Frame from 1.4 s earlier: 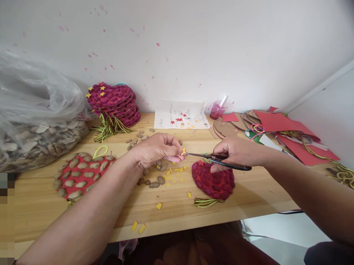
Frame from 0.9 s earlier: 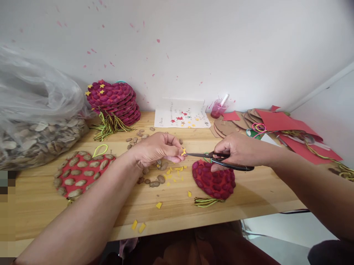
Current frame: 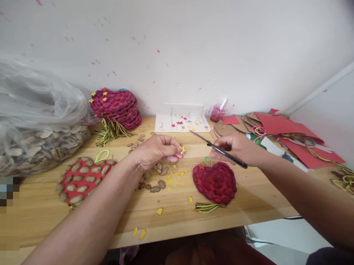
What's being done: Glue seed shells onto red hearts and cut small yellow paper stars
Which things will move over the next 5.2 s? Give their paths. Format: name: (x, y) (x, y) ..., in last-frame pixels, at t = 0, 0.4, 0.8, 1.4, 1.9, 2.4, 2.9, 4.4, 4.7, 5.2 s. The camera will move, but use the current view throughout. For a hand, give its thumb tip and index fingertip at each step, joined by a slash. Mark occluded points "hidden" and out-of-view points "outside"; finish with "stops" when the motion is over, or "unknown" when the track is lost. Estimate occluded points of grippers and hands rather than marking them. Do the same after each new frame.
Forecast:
black-handled scissors: (217, 149) (198, 143) (198, 143) (199, 146) (198, 146) (197, 152) (193, 156) stops
small yellow paper star: (183, 150) (184, 152) (187, 154) (189, 154) (190, 156) (174, 128) stops
left hand: (185, 153)/(180, 152) (186, 155)/(182, 154) (188, 155)/(185, 156) (192, 146)/(188, 154) (191, 156)/(187, 157) (175, 127)/(172, 131) stops
right hand: (208, 160)/(221, 159) (188, 156)/(191, 155) (192, 158)/(191, 155) (195, 160)/(194, 157) (191, 157)/(194, 157) (187, 161)/(201, 164) (184, 161)/(198, 166) stops

